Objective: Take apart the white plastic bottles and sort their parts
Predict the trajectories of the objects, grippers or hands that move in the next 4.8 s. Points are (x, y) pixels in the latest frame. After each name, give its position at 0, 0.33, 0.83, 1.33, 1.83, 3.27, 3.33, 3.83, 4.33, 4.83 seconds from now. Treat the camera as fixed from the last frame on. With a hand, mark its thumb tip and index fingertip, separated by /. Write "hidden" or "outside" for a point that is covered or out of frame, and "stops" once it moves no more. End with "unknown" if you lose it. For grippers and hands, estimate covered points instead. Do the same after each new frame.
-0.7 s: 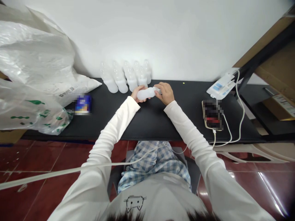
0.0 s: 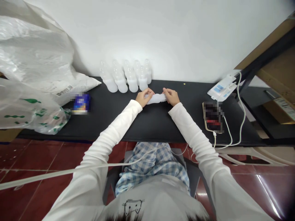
white plastic bottle: (154, 99) (146, 92) (150, 91) (158, 98) (155, 98) (156, 86) (159, 87) (170, 80) stops
clear bottle cap: (167, 96) (180, 85) (183, 89) (185, 93) stops
white screw ring: (163, 98) (155, 87) (158, 85) (167, 96) hidden (185, 84) (186, 84) (183, 84) (160, 96) (161, 95)
clear silicone nipple: hidden (161, 83) (161, 82) hidden hidden (188, 83) (188, 83) (185, 84) (161, 95) (162, 95)
left hand: (154, 92)/(153, 94) (144, 82)/(150, 89) (153, 91)/(150, 87) (158, 101)/(160, 94) (152, 87)/(155, 96) (153, 87)/(155, 86) (158, 89)/(159, 87) (171, 87)/(168, 79) (158, 89)/(160, 89) (161, 92)/(162, 88)
right hand: (163, 87)/(162, 94) (178, 80)/(181, 78) (176, 89)/(180, 80) (168, 87)/(162, 93) (163, 91)/(160, 92) (181, 81)/(187, 78) (181, 81)/(186, 79) (180, 82)/(184, 82) (156, 95)/(159, 93) (158, 97)/(160, 93)

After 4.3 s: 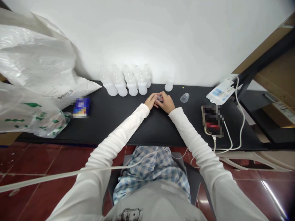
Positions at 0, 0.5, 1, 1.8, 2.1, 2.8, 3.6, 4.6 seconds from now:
clear silicone nipple: (160, 98) (161, 98) (157, 99) (166, 98) (165, 98) (166, 98) stops
white plastic bottle: (142, 87) (142, 87) (142, 87) (142, 87) (142, 87) (141, 86) (149, 89) (158, 99)
clear bottle cap: (141, 74) (141, 74) (141, 74) (141, 74) (141, 74) (141, 73) (162, 85) (172, 98)
white screw ring: (142, 80) (142, 80) (142, 80) (142, 80) (142, 80) (141, 79) (158, 86) (169, 98)
left hand: (157, 92)/(159, 92) (160, 96)/(161, 91) (155, 90)/(154, 98) (156, 101)/(156, 96) (145, 92)/(137, 84) (147, 89)/(138, 84) (152, 93)/(149, 86) (159, 96)/(158, 94)
right hand: (155, 98)/(158, 96) (157, 100)/(159, 96) (157, 101)/(156, 99) (166, 99)/(166, 96) (166, 94)/(168, 91) (166, 97)/(165, 94) (167, 98)/(168, 94) (176, 90)/(167, 94)

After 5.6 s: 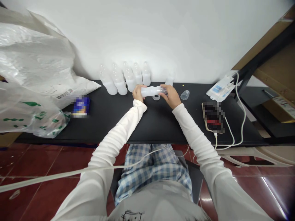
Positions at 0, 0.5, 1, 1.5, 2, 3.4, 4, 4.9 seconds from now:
white plastic bottle: (148, 91) (153, 82) (160, 79) (161, 80) (167, 80) stops
clear bottle cap: (164, 91) (182, 86) (188, 87) (187, 87) (187, 86) (164, 94) (158, 95) (169, 92)
white screw ring: (158, 91) (178, 86) (181, 86) (182, 86) (185, 85) (160, 93) (154, 94) (166, 92)
clear silicone nipple: (162, 91) (181, 86) (187, 87) (187, 87) (187, 86) (162, 94) (155, 94) (167, 92)
left hand: (140, 83)/(146, 88) (146, 80)/(148, 80) (158, 80)/(153, 81) (161, 86)/(157, 79) (167, 88)/(164, 80) (159, 88)/(155, 94) (154, 85)/(150, 90) (165, 97)/(165, 96)
right hand: (160, 92)/(159, 88) (174, 84)/(178, 81) (186, 81)/(186, 84) (187, 81)/(186, 85) (184, 81)/(186, 83) (158, 92)/(163, 96) (157, 96)/(155, 96) (173, 82)/(169, 92)

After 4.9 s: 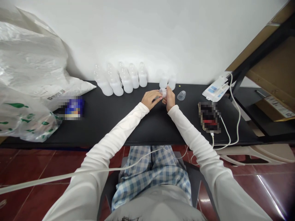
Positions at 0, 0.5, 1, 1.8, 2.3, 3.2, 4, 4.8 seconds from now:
clear bottle cap: (165, 93) (165, 94) (157, 93) (163, 94) (157, 93) (162, 93) (153, 96) (155, 96)
white screw ring: (163, 93) (160, 94) (154, 93) (157, 94) (154, 93) (157, 93) (150, 96) (151, 96)
clear silicone nipple: (164, 93) (163, 94) (156, 93) (161, 94) (156, 93) (160, 93) (152, 96) (154, 97)
left hand: (162, 97)/(162, 97) (159, 91)/(156, 96) (154, 84)/(150, 92) (157, 91)/(152, 98) (153, 87)/(148, 94) (157, 92)/(153, 97) (151, 88)/(145, 96) (151, 89)/(146, 97)
right hand: (170, 82)/(166, 92) (164, 87)/(162, 94) (155, 96)/(153, 90) (159, 89)/(164, 96) (153, 97)/(154, 91) (157, 91)/(161, 94) (157, 98)/(149, 99) (153, 99)/(150, 97)

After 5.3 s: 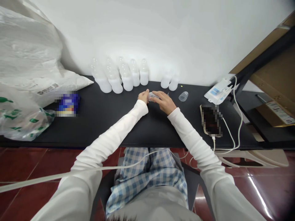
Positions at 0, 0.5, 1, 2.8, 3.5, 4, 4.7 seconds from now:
clear bottle cap: (153, 96) (151, 98) (161, 99) hidden (183, 96) stops
white screw ring: (151, 96) (148, 97) (158, 97) (152, 97) (154, 94) (155, 96) (153, 98)
clear silicone nipple: (152, 96) (150, 97) (160, 98) (153, 97) (158, 94) (158, 96) (156, 98)
left hand: (149, 89)/(148, 96) (150, 89)/(146, 96) (160, 95)/(156, 97) (151, 88)/(147, 95) (153, 90)/(151, 94) unknown
right hand: (158, 99)/(148, 99) (153, 101)/(147, 100) (161, 91)/(160, 94) (188, 88)/(188, 89) (165, 91)/(165, 89) (157, 100)/(156, 95) (159, 98)/(155, 98)

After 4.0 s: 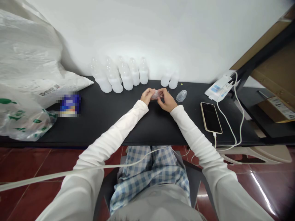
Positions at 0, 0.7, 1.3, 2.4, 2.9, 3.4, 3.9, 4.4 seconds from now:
white screw ring: (155, 95) (154, 96) (149, 93) (151, 97) (149, 97) (146, 97) (143, 97) (143, 97)
clear silicone nipple: (158, 95) (156, 96) (174, 92) hidden hidden hidden hidden hidden
white plastic bottle: (144, 76) (144, 76) (144, 76) (144, 76) (145, 76) (158, 92) (150, 92) (148, 90)
clear bottle cap: (143, 61) (143, 61) (143, 61) (143, 61) (149, 60) (176, 90) (169, 94) (165, 94)
right hand: (157, 98)/(156, 93) (160, 96)/(155, 97) (175, 92)/(174, 89) (159, 75)/(155, 66) (145, 69)/(146, 62) (173, 81)/(169, 87) (159, 96)/(162, 89) (158, 99)/(157, 101)

